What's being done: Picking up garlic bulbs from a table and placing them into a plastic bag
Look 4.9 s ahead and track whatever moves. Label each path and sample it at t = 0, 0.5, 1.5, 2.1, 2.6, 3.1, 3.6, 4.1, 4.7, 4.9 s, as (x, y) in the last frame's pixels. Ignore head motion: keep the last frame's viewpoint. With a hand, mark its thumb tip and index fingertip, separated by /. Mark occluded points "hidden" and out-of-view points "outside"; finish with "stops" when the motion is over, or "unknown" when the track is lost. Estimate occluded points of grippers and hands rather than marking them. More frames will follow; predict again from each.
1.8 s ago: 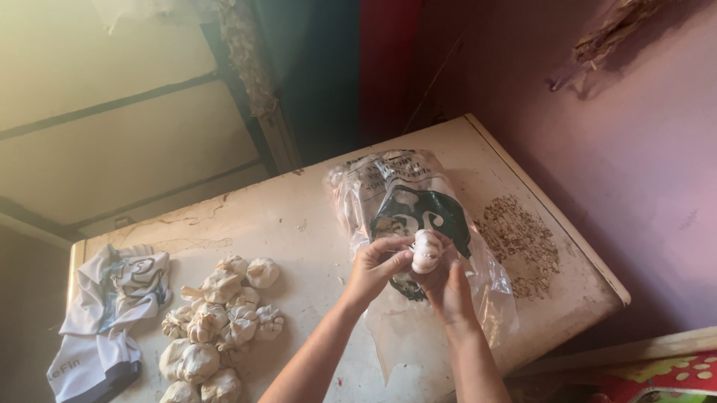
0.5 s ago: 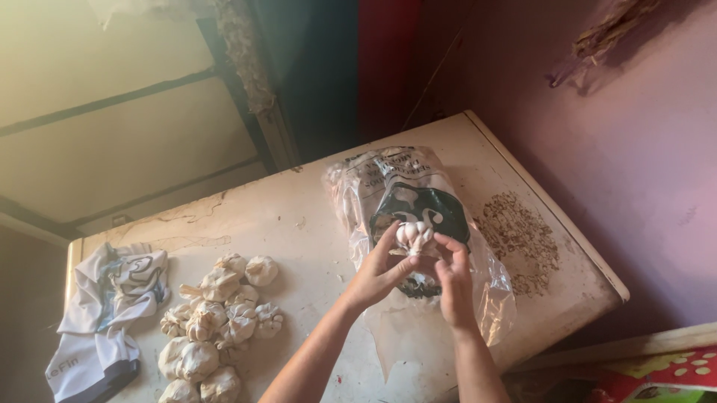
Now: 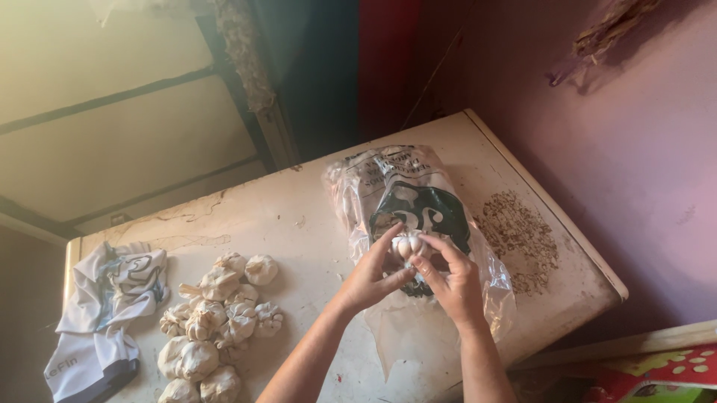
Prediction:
garlic bulb with exposed cloves: (408, 245) (412, 251) (240, 380) (255, 359) stops
left hand: (416, 276)/(402, 225) (424, 276)/(412, 231) (250, 401)/(230, 371) (268, 359)/(259, 351) (264, 363)/(259, 352) (334, 342)/(330, 334) (328, 345)/(326, 339) (336, 330)/(333, 323) (419, 245)/(418, 232) (421, 242)/(420, 233)
right hand: (413, 258)/(420, 234) (434, 248)/(420, 234) (414, 300)/(416, 274) (427, 315)/(430, 288) (405, 262)/(397, 241) (420, 237)/(424, 226) (448, 190)/(425, 194) (402, 216)/(417, 208) (433, 254)/(431, 230) (429, 243)/(423, 236)

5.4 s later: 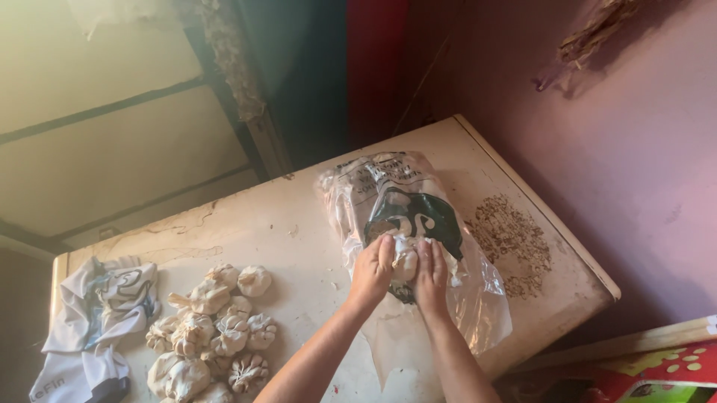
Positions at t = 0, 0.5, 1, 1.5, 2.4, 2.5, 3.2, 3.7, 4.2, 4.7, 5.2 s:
white garlic bulb: (404, 260) (407, 256) (414, 253) (436, 269) (365, 315) (338, 330) (262, 280) (277, 302) stops
white garlic bulb: hidden hidden hidden hidden hidden hidden hidden hidden hidden (395, 241) (400, 275)
left hand: (389, 240)/(398, 242) (393, 235)/(392, 245) (410, 233)/(405, 245) (408, 244)/(397, 248) (368, 344)/(351, 302) (344, 353)/(324, 317) (283, 295)/(268, 274) (312, 327)/(300, 308) (307, 333)/(298, 318) (321, 334)/(313, 318) (400, 295)/(391, 263)
right hand: (418, 244)/(418, 239) (423, 252)/(420, 238) (414, 248)/(406, 244) (459, 256)/(425, 254) (374, 316)/(366, 292) (346, 336)/(340, 312) (403, 299)/(406, 279) (359, 211)/(380, 195) (355, 199)/(373, 203) (391, 243)/(399, 224) (413, 299)/(418, 270)

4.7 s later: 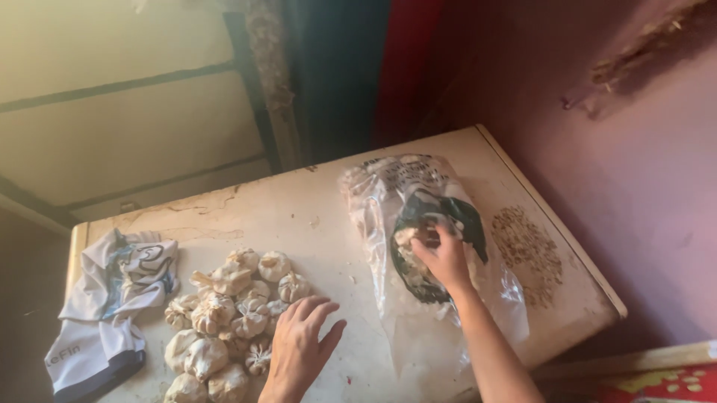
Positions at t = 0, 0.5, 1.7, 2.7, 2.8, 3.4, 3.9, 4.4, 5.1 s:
white garlic bulb: (417, 240) (425, 270) (421, 265) (436, 275) (432, 261) (440, 259) (435, 258) (437, 271) (442, 261)
left hand: (344, 322)/(336, 306) (425, 290)/(417, 260) (417, 280)/(417, 250) (433, 276)/(432, 258) (426, 261)/(427, 249) (459, 278)/(443, 240) (439, 244)/(432, 253) (430, 232)/(437, 244) (457, 291)/(433, 239)
right hand: (414, 241)/(422, 224) (438, 296)/(447, 267) (437, 251)/(435, 243) (451, 243)/(441, 264) (445, 246)/(436, 248) (491, 267)/(441, 234) (460, 262)/(441, 237) (454, 257)/(445, 236) (459, 254)/(446, 247)

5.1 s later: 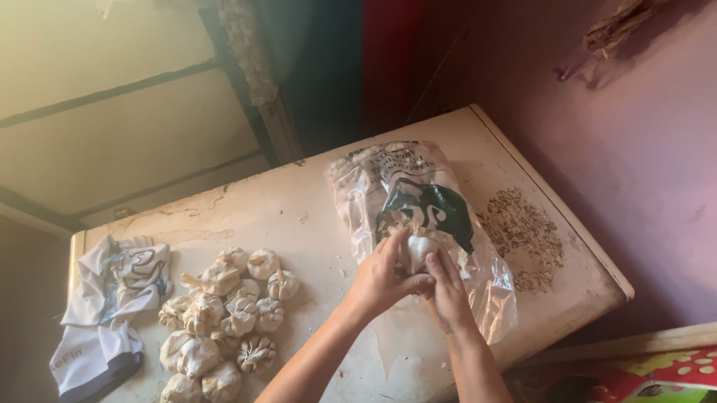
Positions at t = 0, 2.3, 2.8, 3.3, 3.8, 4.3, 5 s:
white garlic bulb: (419, 252) (260, 283) stops
white garlic bulb: hidden hidden hidden (410, 234) (427, 244) (425, 248) (416, 251)
left hand: (433, 281)/(408, 229) (283, 319)/(284, 305) (284, 315)/(286, 305) (340, 313)/(340, 300) (426, 254)/(410, 228) (421, 284)/(419, 232) (424, 247)/(419, 239)
right hand: (433, 244)/(421, 237) (374, 180)/(374, 156) (367, 180)/(381, 173) (420, 223)/(416, 246) (438, 248)/(430, 231) (445, 250)/(428, 242) (440, 236)/(429, 250)

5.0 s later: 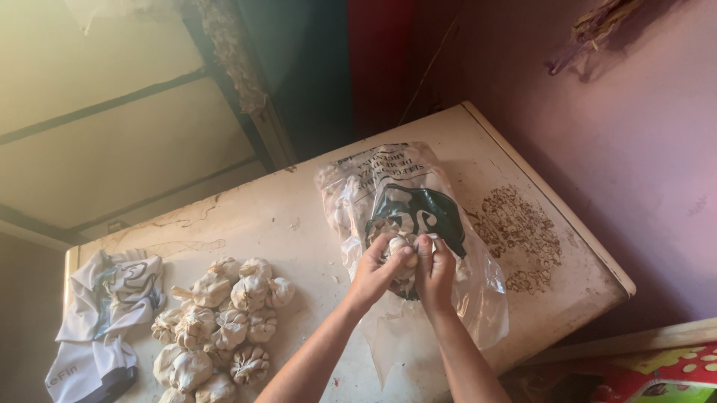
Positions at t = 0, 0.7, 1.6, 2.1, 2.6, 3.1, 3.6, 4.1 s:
white garlic bulb: (402, 253) (401, 257) (376, 263) (388, 265) (258, 278) (227, 274) (220, 275) (220, 300)
left hand: (410, 249)/(406, 240) (419, 267)/(407, 230) (367, 242)/(381, 230) (377, 249)/(391, 239) (258, 286)/(268, 265) (244, 295)/(233, 280) (236, 300)/(232, 286) (279, 326)/(275, 301)
right hand: (425, 237)/(416, 251) (422, 234)/(417, 257) (420, 249)/(416, 234) (414, 255)/(412, 259) (404, 263)/(423, 235) (410, 270)/(422, 249) (406, 264)/(411, 247) (390, 179)/(396, 218)

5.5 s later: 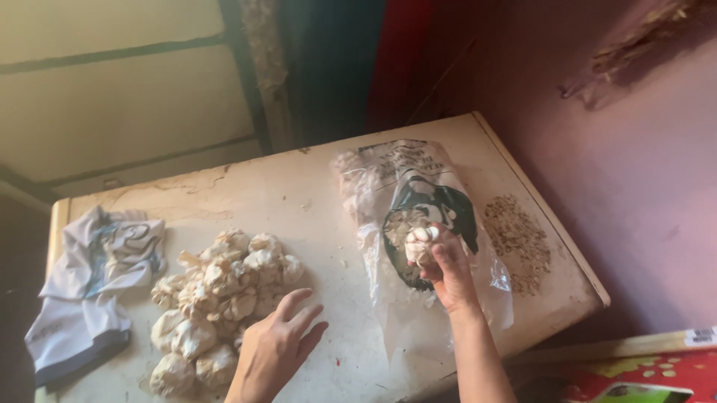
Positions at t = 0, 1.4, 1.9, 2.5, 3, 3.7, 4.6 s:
garlic bulb with exposed cloves: (422, 244) (448, 263) (445, 262) (468, 266) (342, 329) (301, 315) (301, 315)
left hand: (322, 325)/(317, 312) (444, 269)/(437, 264) (434, 263)/(432, 262) (433, 267)/(435, 229) (264, 299)/(274, 292) (243, 333)/(247, 326) (266, 311)/(270, 311)
right hand: (436, 247)/(432, 227) (468, 255)/(448, 250) (466, 253)/(450, 251) (480, 260)/(468, 255) (345, 319)/(339, 304) (310, 323)/(311, 295) (453, 216)/(430, 201)

